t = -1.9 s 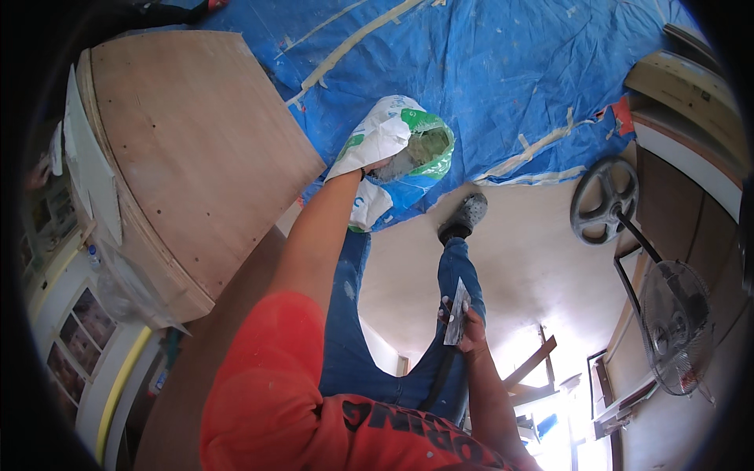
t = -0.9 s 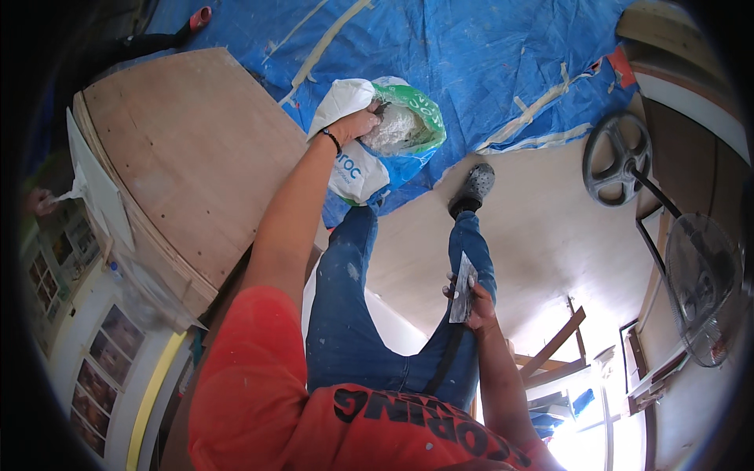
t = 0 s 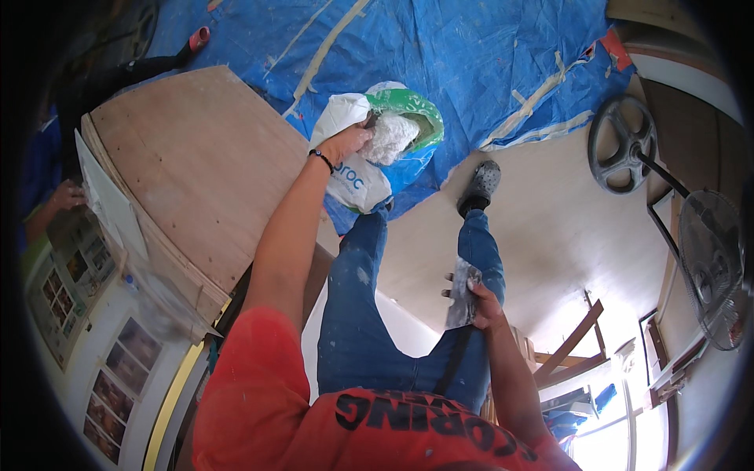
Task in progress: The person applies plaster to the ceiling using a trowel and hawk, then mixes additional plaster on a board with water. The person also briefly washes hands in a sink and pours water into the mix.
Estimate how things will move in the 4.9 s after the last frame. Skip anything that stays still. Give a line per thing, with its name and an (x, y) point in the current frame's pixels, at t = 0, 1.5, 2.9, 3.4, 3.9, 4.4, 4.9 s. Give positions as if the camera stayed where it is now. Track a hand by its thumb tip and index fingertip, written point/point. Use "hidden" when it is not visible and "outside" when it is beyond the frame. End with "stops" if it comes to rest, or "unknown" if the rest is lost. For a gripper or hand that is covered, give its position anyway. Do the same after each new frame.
metal putty knife with handle: (386, 137) (389, 139) (179, 294) (194, 280) (200, 280) (181, 293) (164, 281)
wide metal scraper with black grip: (463, 294) (428, 218) (420, 261) (242, 309) (205, 285) (203, 265) (202, 254)
left hand: (374, 135)/(375, 116) (373, 133)/(379, 109) (178, 302)/(166, 286) (190, 288)/(187, 280) (207, 280)/(210, 279) (185, 299)/(186, 297) (169, 286)/(167, 280)
right hand: (467, 282)/(454, 270) (425, 222)/(421, 211) (416, 246)/(402, 224) (221, 303)/(230, 281) (189, 279)/(199, 269) (188, 256)/(197, 250) (187, 247)/(198, 240)

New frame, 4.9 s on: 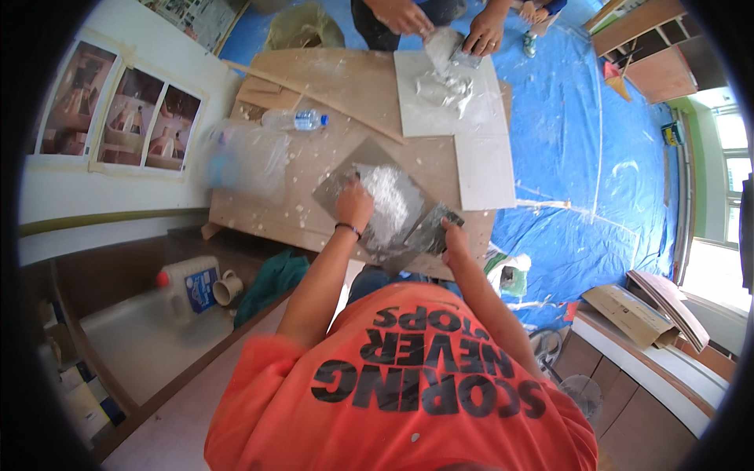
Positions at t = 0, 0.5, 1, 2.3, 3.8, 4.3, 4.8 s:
metal putty knife with handle: (355, 178) (365, 173) (351, 198) (381, 221) (359, 210) (376, 257) (347, 200)
wide metal scraper with black grip: (436, 231) (438, 231) (396, 210) (414, 184) (431, 214) (460, 234) (451, 232)
left hand: (361, 191)/(355, 181) (367, 188)/(373, 172) (341, 198)/(342, 200) (388, 246)/(391, 213) (357, 222)/(362, 211) (368, 265)/(362, 258) (346, 201)/(339, 203)
right hand: (443, 220)/(440, 221) (445, 220)/(441, 220) (396, 214)/(399, 202) (420, 169)/(415, 169) (442, 226)/(431, 218) (462, 230)/(466, 228) (453, 228)/(456, 226)

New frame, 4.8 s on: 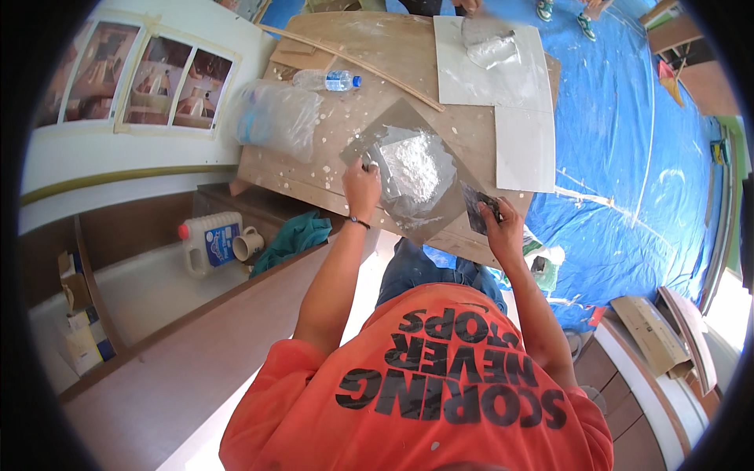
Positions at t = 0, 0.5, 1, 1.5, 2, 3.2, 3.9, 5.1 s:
metal putty knife with handle: (375, 165) (410, 127) (388, 139) (383, 162) (368, 187) (375, 173) (359, 182) (384, 131)
wide metal scraper with black grip: (481, 210) (484, 220) (445, 181) (396, 167) (421, 183) (433, 188) (479, 204) (474, 206)
left hand: (373, 166)/(367, 168) (405, 133)/(411, 128) (391, 153)/(388, 149) (381, 172)/(377, 178) (365, 200)/(362, 193) (377, 180)/(390, 174) (347, 175)/(349, 173) (389, 142)/(395, 136)
right hand: (483, 206)/(486, 204) (488, 217)/(491, 216) (442, 189)/(445, 185) (403, 160)/(406, 149) (429, 159)/(421, 163) (434, 196)/(434, 181) (480, 194)/(489, 191) (474, 200)/(496, 192)

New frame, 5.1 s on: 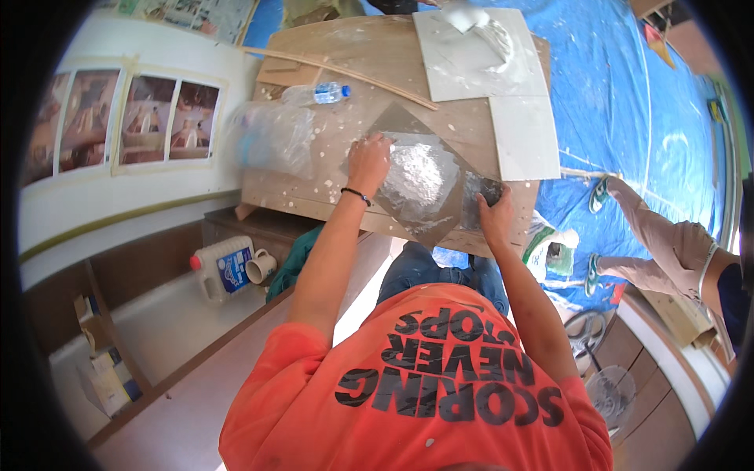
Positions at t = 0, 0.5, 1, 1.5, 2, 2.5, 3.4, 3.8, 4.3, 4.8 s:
metal putty knife with handle: (379, 138) (378, 154) (395, 185) (389, 159) (381, 157) (376, 153) (411, 167) (386, 166) (394, 169) (370, 155)
left hand: (385, 148)/(390, 141) (378, 175)/(383, 158) (408, 197)/(413, 181) (384, 165)/(380, 164) (375, 159)/(368, 155) (375, 157)/(362, 151) (413, 184)/(414, 173) (389, 179)/(387, 168) (385, 162)/(375, 159) (364, 157)/(358, 154)

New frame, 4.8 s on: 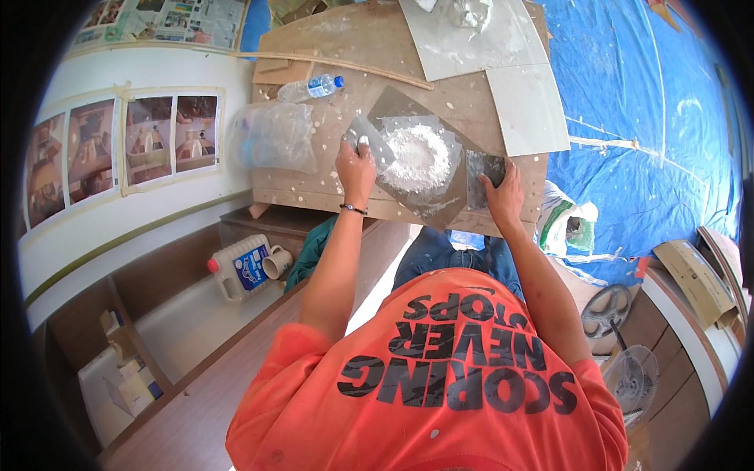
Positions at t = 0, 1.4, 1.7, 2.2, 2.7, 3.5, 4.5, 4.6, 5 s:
metal putty knife with handle: (370, 142) (394, 134) (387, 150) (377, 164) (397, 149) (382, 162) (393, 147) (383, 147) (360, 134)
wide metal scraper with black grip: (484, 178) (481, 178) (483, 179) (482, 178) (481, 178) (387, 152) (498, 167) (498, 167) (491, 170)
left hand: (364, 145)/(359, 143) (388, 134)/(380, 139) (378, 148)/(367, 142) (367, 160)/(365, 163) (399, 150)/(391, 150) (384, 167)/(378, 169) (384, 151)/(373, 144) (376, 149)/(364, 141) (357, 148)/(351, 143)

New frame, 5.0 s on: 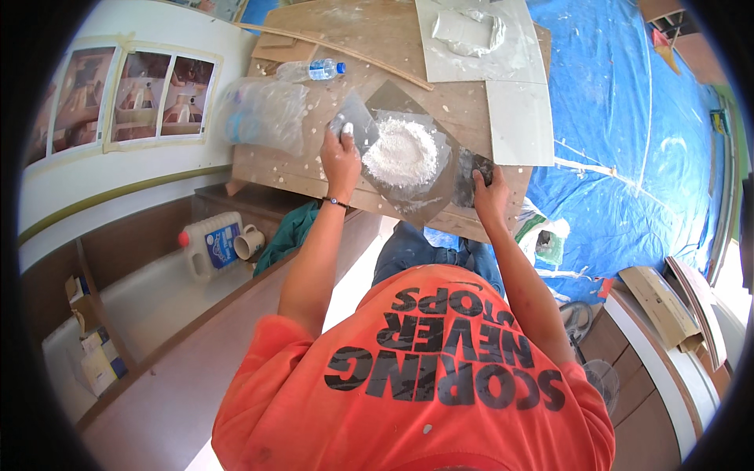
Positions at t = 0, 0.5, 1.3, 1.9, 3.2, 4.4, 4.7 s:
metal putty knife with handle: (353, 122) (377, 206) (392, 182) hidden hidden hidden hidden
wide metal scraper with black grip: (472, 177) (452, 170) (449, 146) hidden hidden hidden hidden
clear plastic bottle with red label: hidden hidden (570, 463) (570, 463) (575, 464) (582, 459) (515, 436)
left hand: (348, 136)/(343, 130) (366, 217)/(365, 212) (394, 206)/(396, 212) (521, 292)/(518, 288) (526, 378)/(523, 378) (421, 405)/(427, 400) (398, 439)/(400, 431)
right hand: (477, 173)/(486, 167) (463, 184)/(476, 164) (495, 349)/(496, 345) (461, 387)/(461, 384) (576, 454)/(570, 462) (575, 470)/(593, 470) (510, 442)/(538, 435)

